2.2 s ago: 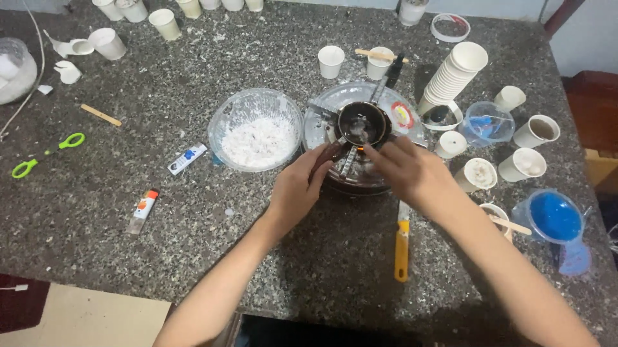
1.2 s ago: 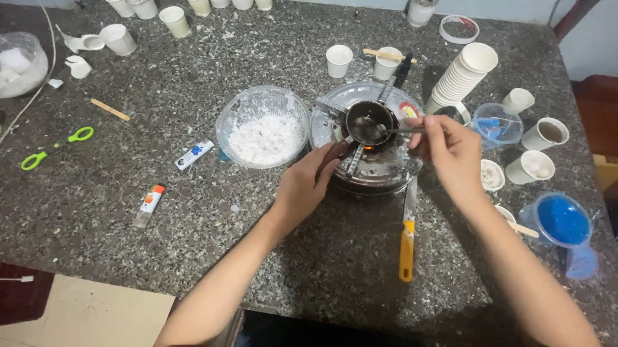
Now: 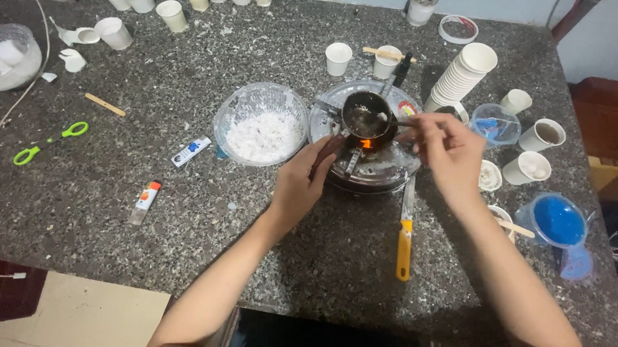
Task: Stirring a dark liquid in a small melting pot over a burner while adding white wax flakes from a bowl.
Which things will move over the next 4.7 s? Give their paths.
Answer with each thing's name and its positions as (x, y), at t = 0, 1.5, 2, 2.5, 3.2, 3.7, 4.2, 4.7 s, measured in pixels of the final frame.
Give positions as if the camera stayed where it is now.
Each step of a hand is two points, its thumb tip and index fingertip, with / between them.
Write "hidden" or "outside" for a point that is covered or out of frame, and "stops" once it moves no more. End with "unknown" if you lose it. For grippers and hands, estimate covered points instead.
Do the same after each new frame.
metal spoon: (403, 123) (381, 118) (387, 128) (398, 118) (409, 123) (398, 134) stops
right hand: (428, 116)/(412, 120) (389, 119)/(386, 126) (395, 120)/(390, 133) (425, 93)/(408, 107) (454, 112)/(437, 117) (410, 141)/(402, 143) (429, 146)/(422, 138) (410, 140)/(403, 136)

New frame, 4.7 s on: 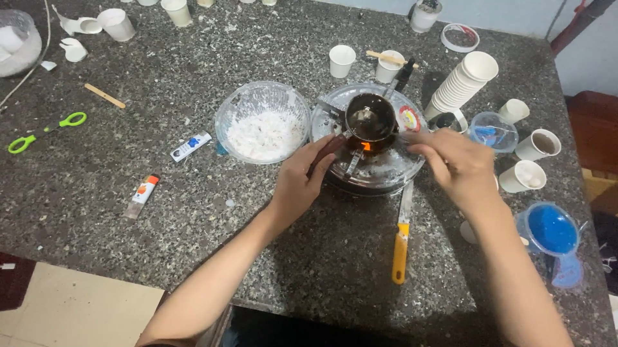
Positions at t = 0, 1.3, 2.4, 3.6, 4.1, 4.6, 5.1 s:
metal spoon: (400, 134) (381, 130) (379, 134) (382, 138) (375, 137) (382, 128) (386, 132)
right hand: (410, 145)/(403, 141) (388, 131)/(379, 131) (384, 136)/(378, 135) (385, 136)/(380, 138) (380, 136)/(373, 141) (386, 128)/(381, 132) (394, 129)/(391, 144)

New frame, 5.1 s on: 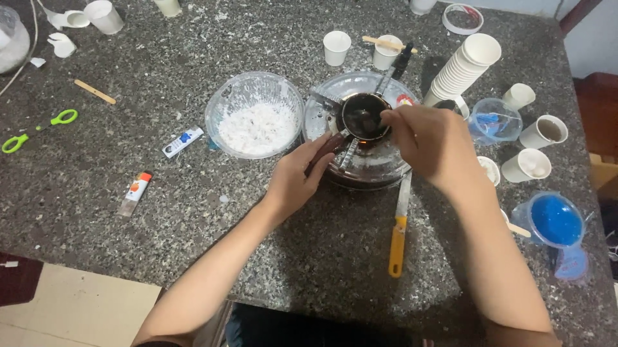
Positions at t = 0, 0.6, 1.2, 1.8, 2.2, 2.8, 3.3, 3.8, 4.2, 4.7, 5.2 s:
metal spoon: (380, 122) (369, 119) (364, 127) (372, 127) (367, 131) (374, 126) (368, 128) (371, 120) (371, 118) (376, 117) (379, 126)
right hand: (389, 119)/(386, 134) (376, 126)/(375, 126) (371, 126)/(369, 129) (379, 127)/(378, 131) (378, 131)/(372, 134) (383, 127)/(382, 129) (377, 131)/(374, 131) (379, 129)/(371, 128) (381, 130)/(372, 129) (384, 131)/(376, 126) (389, 131)/(380, 130)

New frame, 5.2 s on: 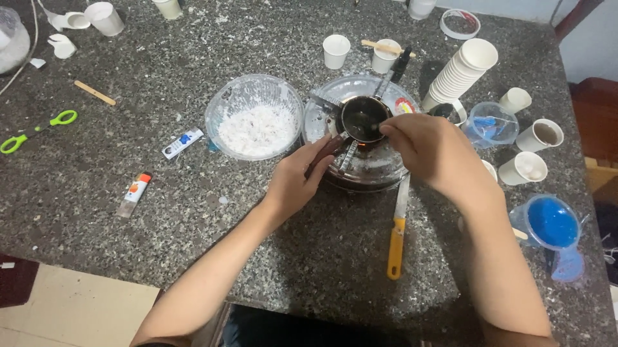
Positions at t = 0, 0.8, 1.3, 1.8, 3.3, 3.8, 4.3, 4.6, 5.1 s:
metal spoon: (378, 128) (375, 133) (364, 131) (363, 131) (380, 129) (378, 131) (377, 133) (374, 131) (372, 132)
right hand: (387, 133)/(378, 132) (381, 132)/(372, 132) (375, 139)/(363, 136) (372, 135)/(365, 134) (389, 137)/(382, 122) (386, 144)/(384, 134) (391, 151)/(383, 146) (383, 150)/(378, 151) (384, 153)/(380, 151)

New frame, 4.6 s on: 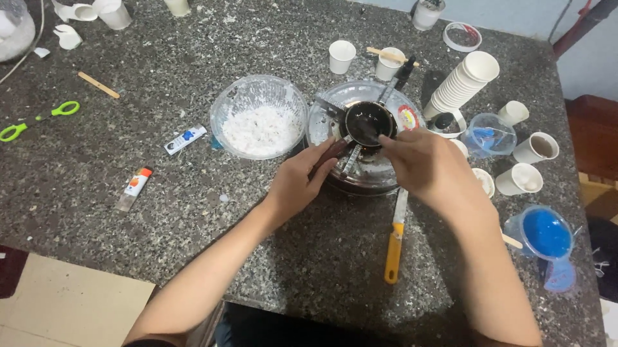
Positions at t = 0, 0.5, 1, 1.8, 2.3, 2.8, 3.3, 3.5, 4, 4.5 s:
metal spoon: (378, 136) (376, 137) (383, 138) (381, 137) (392, 143) (383, 138) (380, 132) (384, 141) (379, 137) (379, 134)

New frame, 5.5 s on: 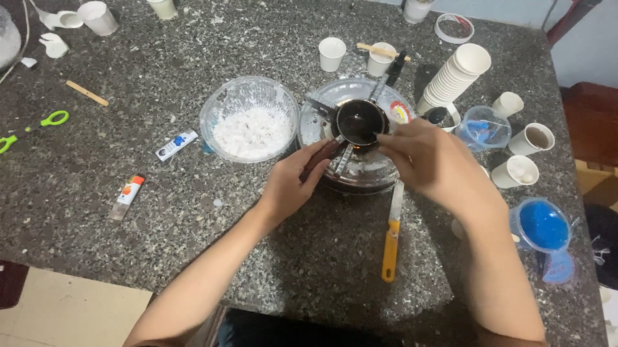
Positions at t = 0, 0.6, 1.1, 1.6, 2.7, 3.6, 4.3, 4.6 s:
metal spoon: (376, 135) (369, 141) (363, 142) (365, 138) (382, 147) stops
left hand: (328, 161)/(328, 138) (328, 161)/(329, 138) (327, 161)/(328, 138) (328, 161)/(328, 139) (328, 164)/(327, 138) (332, 165)/(317, 131) (297, 145)/(273, 110) (297, 150)/(277, 119)
right hand: (382, 156)/(374, 148) (380, 161)/(372, 156) (378, 161)/(369, 158) (380, 159)/(370, 151) (411, 173)/(400, 122) (558, 181)/(564, 143) (435, 47)/(425, 37) (428, 22)/outside

